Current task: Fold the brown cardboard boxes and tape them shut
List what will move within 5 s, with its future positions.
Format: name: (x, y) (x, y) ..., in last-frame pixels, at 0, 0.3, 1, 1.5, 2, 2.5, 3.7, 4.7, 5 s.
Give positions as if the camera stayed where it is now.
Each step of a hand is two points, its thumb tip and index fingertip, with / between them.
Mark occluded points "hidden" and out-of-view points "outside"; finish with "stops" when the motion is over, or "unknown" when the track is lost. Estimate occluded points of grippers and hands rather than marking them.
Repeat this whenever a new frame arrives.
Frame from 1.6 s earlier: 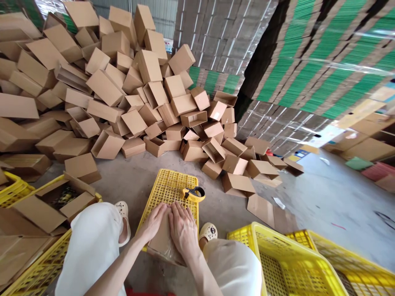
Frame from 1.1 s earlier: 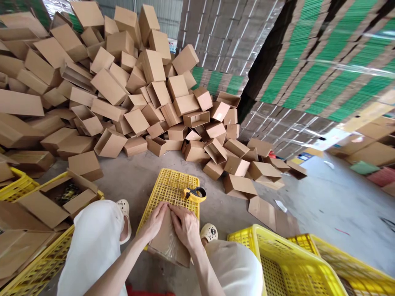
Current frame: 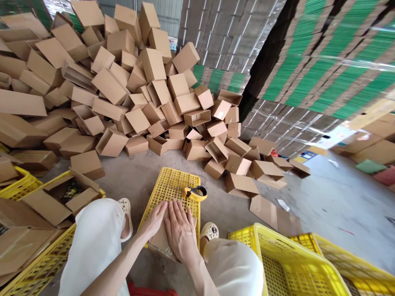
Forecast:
left hand: (165, 203)/(167, 201) (165, 202)/(170, 204) (171, 203)/(170, 210) (166, 220)/(167, 201) (158, 241)/(158, 214) (171, 211)/(171, 198) (170, 211)/(170, 200) (177, 206)/(173, 207) (177, 207)/(174, 209)
right hand: (169, 218)/(167, 202) (158, 259)/(159, 235) (182, 218)/(182, 204) (181, 218)/(180, 205) (181, 218)/(181, 205) (174, 243)/(187, 207) (176, 250)/(183, 224) (186, 214)/(179, 213) (186, 214)/(179, 214)

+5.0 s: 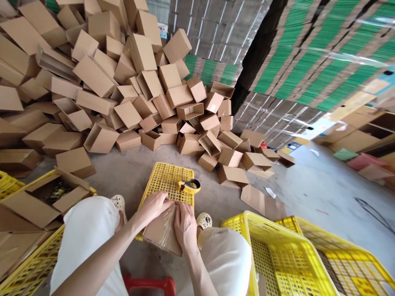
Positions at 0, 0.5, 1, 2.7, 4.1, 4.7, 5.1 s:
taped brown cardboard box: (165, 228) (165, 228) (165, 228) (166, 238) (167, 209) (166, 214) (166, 215)
left hand: (171, 201)/(167, 203) (164, 210)/(168, 199) (162, 222)/(166, 199) (159, 237)/(152, 210) (159, 220)/(166, 207) (164, 196)/(170, 186) (166, 189)/(170, 181)
right hand: (179, 206)/(173, 207) (179, 207)/(174, 206) (182, 209)/(178, 201) (190, 222)/(183, 214) (168, 219)/(165, 206) (170, 192)/(170, 184) (171, 186)/(170, 181)

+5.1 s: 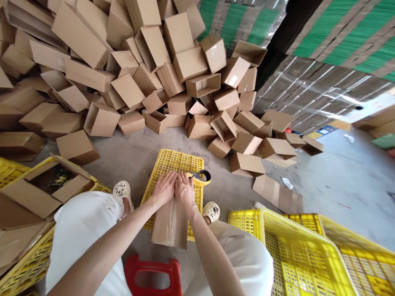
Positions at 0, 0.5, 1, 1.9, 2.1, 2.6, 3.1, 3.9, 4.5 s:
left hand: (172, 185)/(178, 174) (174, 186)/(177, 175) (170, 206)/(175, 192) (151, 254)/(161, 236) (160, 229)/(165, 214) (169, 205)/(174, 194) (170, 241)/(175, 224) (150, 250)/(161, 236) (151, 249)/(160, 231)
right hand: (178, 181)/(177, 174) (172, 223)/(173, 208) (163, 263)/(166, 243) (162, 269)/(165, 248) (167, 249)/(167, 231) (177, 208)/(174, 194) (179, 191)/(176, 178) (162, 259)/(162, 239) (165, 212)/(164, 199)

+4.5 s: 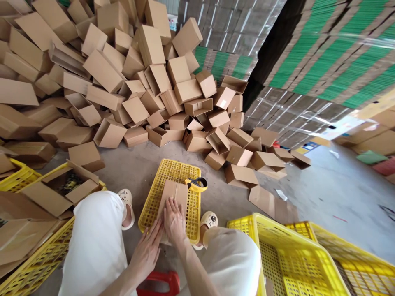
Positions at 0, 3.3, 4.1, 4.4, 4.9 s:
taped brown cardboard box: (172, 212) (167, 218) (167, 222) (169, 228) (170, 228)
left hand: (154, 243)/(164, 224) (159, 207)/(155, 192) (162, 192)/(165, 195) (165, 197)/(170, 199) (167, 198)/(171, 199)
right hand: (167, 209)/(166, 199) (161, 235)/(169, 212) (174, 206)/(181, 202) (180, 208)/(179, 203) (178, 212)/(179, 203)

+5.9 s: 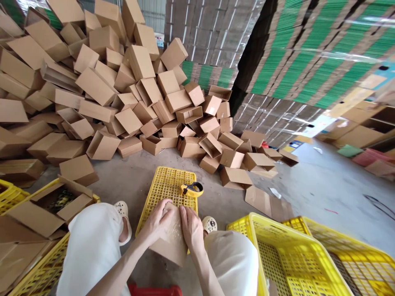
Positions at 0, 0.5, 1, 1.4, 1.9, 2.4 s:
taped brown cardboard box: (170, 234) (164, 225) (163, 223) (173, 226) stops
left hand: (171, 210)/(173, 202) (165, 199)/(168, 195) (154, 214)/(150, 202) (160, 214)/(160, 205) (160, 211)/(161, 202) unknown
right hand: (183, 208)/(177, 213) (164, 226)/(179, 205) (169, 226)/(180, 214) (188, 225)/(191, 214) (185, 231)/(193, 214) (187, 205)/(189, 196)

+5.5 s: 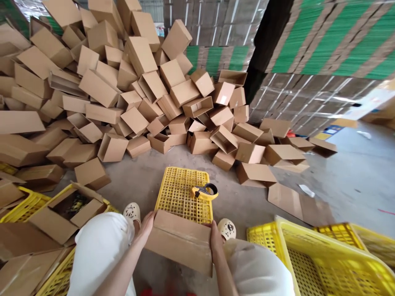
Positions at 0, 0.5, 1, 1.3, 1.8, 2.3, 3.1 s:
right hand: (213, 216)/(202, 225) (214, 214)/(204, 223) (211, 225)/(205, 227) (210, 224)/(207, 224) (176, 251)/(185, 224) (179, 262)/(181, 220) (205, 224)/(208, 215)

